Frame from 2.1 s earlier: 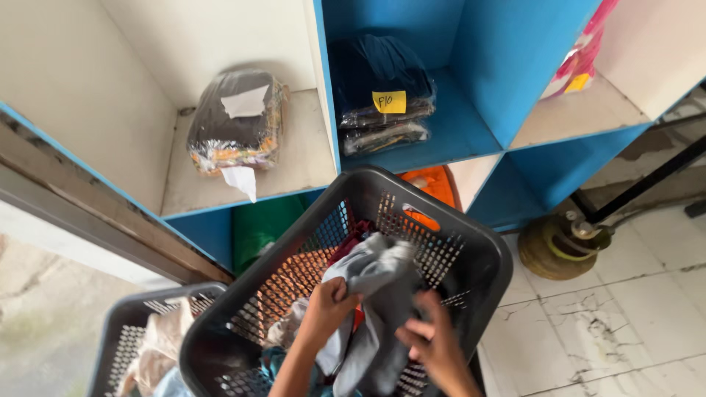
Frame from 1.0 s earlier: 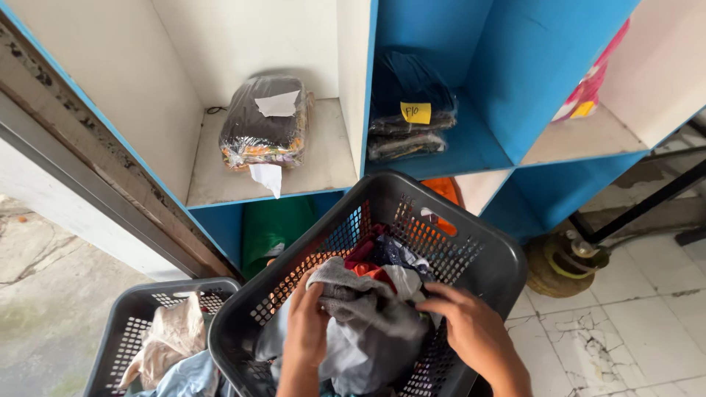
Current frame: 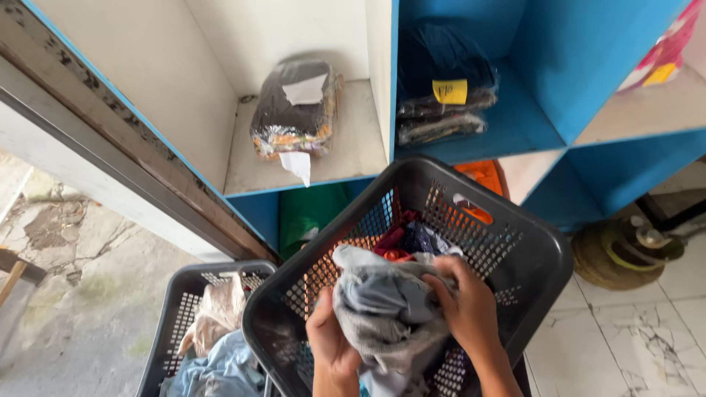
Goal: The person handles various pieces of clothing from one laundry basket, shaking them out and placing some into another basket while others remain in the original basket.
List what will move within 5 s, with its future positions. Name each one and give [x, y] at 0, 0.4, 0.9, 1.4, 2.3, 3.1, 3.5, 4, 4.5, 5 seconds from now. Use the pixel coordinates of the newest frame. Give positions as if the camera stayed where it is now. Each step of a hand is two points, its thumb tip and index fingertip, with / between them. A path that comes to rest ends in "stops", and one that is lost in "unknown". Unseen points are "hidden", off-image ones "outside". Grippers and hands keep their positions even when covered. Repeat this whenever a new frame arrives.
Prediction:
grey shorts with yellow panel: [386, 309] [384, 327] [411, 308] [423, 330] [406, 293] [406, 321] [419, 352] [394, 335] [389, 337] [409, 298]
left hand: [325, 287]/[353, 274] [369, 330]/[368, 295] [402, 323]/[365, 295] [360, 313]/[374, 296] [358, 294]/[373, 287] [348, 289]/[343, 278] [387, 306]/[388, 295] [368, 302]/[368, 304] [350, 285]/[347, 272] [402, 340]/[390, 290]
right hand: [424, 274]/[436, 266] [407, 310]/[402, 300] [454, 272]/[448, 287] [470, 266]/[474, 272] [415, 320]/[427, 310] [475, 322]/[469, 344] [440, 321]/[469, 336] [409, 329]/[403, 316] [404, 341]/[395, 329] [437, 311]/[445, 317]

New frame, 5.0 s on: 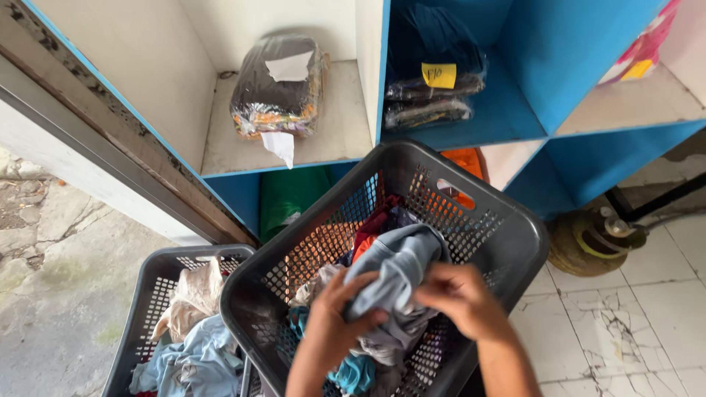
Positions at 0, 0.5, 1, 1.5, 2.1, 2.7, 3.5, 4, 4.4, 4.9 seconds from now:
grey shorts with yellow panel: [395, 281] [421, 264] [393, 259] [416, 296] [384, 319] [464, 330] [357, 292] [358, 313] [356, 308] [385, 326]
left hand: [387, 322]/[376, 272] [398, 293]/[381, 304] [331, 281]/[342, 265] [328, 281]/[330, 275] [360, 288]/[363, 282] [426, 328]/[417, 292] [347, 285]/[353, 271] [337, 287]/[344, 260] [368, 304]/[373, 274] [344, 280]/[338, 260]
right hand: [422, 294]/[430, 300] [445, 264]/[438, 259] [478, 260]/[480, 265] [531, 272]/[520, 268] [401, 288]/[411, 281] [526, 299]/[515, 283] [387, 292]/[394, 259] [384, 294]/[380, 273] [390, 296]/[390, 274] [426, 292]/[417, 300]

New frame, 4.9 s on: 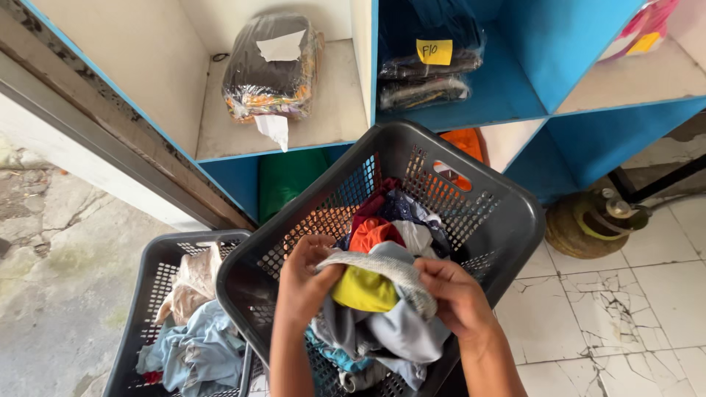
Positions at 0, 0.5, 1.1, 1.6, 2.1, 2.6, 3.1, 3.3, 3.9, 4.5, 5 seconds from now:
grey shorts with yellow panel: [381, 309] [381, 270] [396, 253] [362, 285] [368, 288] [336, 274] [398, 272] [403, 274] [362, 302] [401, 278] [393, 292]
left hand: [339, 263]/[333, 244] [374, 286]/[369, 280] [354, 253]/[344, 244] [337, 220]/[345, 224] [291, 216]/[339, 212] [271, 204]/[318, 212] [327, 212]/[314, 203] [367, 287]/[356, 245] [337, 245]/[333, 252] [323, 274]/[307, 269] [386, 227]/[383, 249]
right hand: [422, 275]/[413, 283] [415, 251]/[410, 247] [431, 230]/[432, 224] [399, 269]/[403, 254] [428, 288]/[427, 287] [386, 279]/[384, 260] [509, 225]/[494, 204] [438, 241]/[433, 234] [383, 276]/[363, 262] [497, 193]/[500, 208] [445, 203]/[461, 200]

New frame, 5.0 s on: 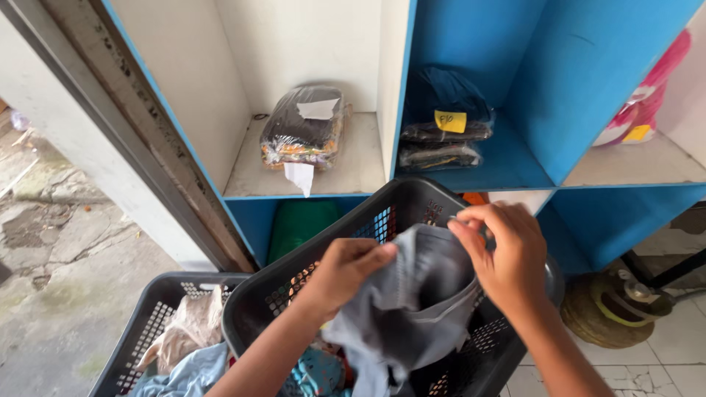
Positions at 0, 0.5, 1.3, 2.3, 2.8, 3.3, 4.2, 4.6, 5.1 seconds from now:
grey shorts with yellow panel: [403, 303] [374, 280] [415, 311] [417, 330] [433, 250] [395, 304] [393, 260] [403, 304] [415, 301]
left hand: [399, 244]/[394, 268] [316, 211]/[332, 219] [369, 224]/[370, 223] [417, 260]/[412, 265] [412, 274]/[391, 202] [384, 259]/[389, 252] [345, 298]/[339, 266] [379, 274]/[379, 275] [394, 246]/[404, 264]
right hand: [451, 222]/[464, 219] [438, 271]/[452, 267] [535, 304]/[533, 312] [427, 313]/[438, 278] [448, 238]/[450, 225] [470, 264]/[467, 242] [465, 313]/[446, 300] [429, 296]/[420, 273] [434, 260]/[427, 267]

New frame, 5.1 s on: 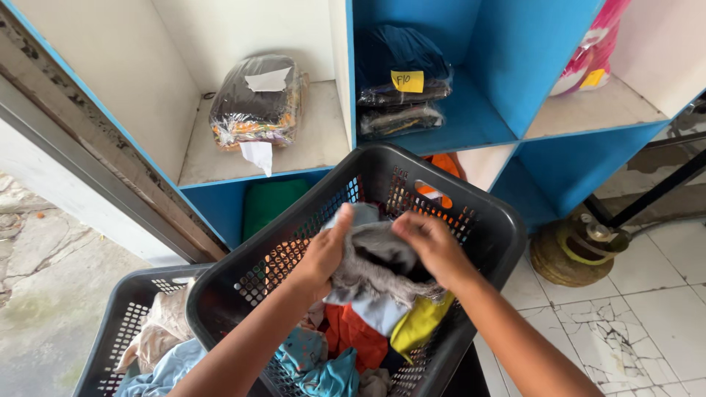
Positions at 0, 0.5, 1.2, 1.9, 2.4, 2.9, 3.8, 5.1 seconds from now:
grey shorts with yellow panel: [381, 270] [417, 268] [363, 293] [375, 281] [355, 281] [334, 290] [375, 282] [340, 253]
left hand: [355, 218]/[369, 235] [385, 247]/[392, 241] [350, 246]/[371, 247] [352, 313]/[341, 295] [305, 296]/[317, 266] [304, 257]/[318, 257] [323, 261]/[300, 245] [241, 227]/[269, 217]
right hand: [394, 228]/[390, 235] [451, 206]/[449, 213] [382, 274]/[381, 244] [420, 233]/[402, 224] [424, 218]/[410, 214] [366, 286]/[362, 248] [421, 219]/[421, 226] [444, 273]/[439, 267]

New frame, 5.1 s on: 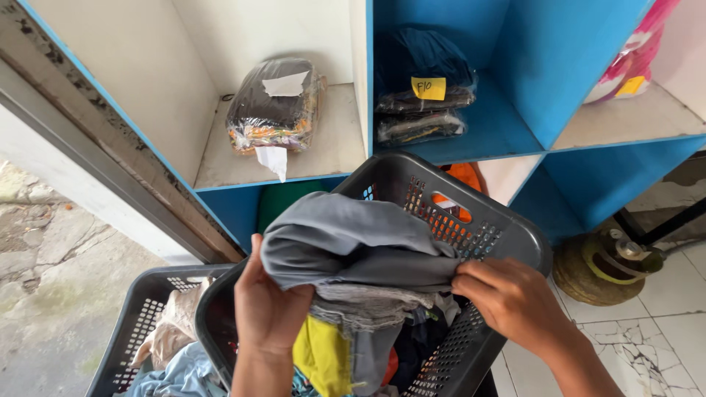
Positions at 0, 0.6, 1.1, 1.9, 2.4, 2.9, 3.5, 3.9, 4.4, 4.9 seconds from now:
grey shorts with yellow panel: [353, 270] [364, 311] [381, 295] [393, 300] [396, 312] [368, 279] [365, 280] [370, 283] [371, 284] [374, 287]
left hand: [251, 240]/[280, 231] [339, 269]/[356, 272] [349, 322]/[319, 290] [388, 323]/[357, 276] [341, 272]/[357, 278] [321, 272]/[340, 269] [318, 268]/[340, 257] [330, 273]/[348, 273] [382, 354]/[339, 275] [243, 308]/[248, 289]
right hand: [463, 295]/[458, 289] [382, 293]/[390, 274] [417, 258]/[401, 242] [416, 280]/[402, 275] [430, 269]/[453, 275] [397, 302]/[393, 269] [380, 300]/[377, 285] [380, 284]/[379, 268] [385, 283]/[384, 282] [492, 263]/[487, 258]

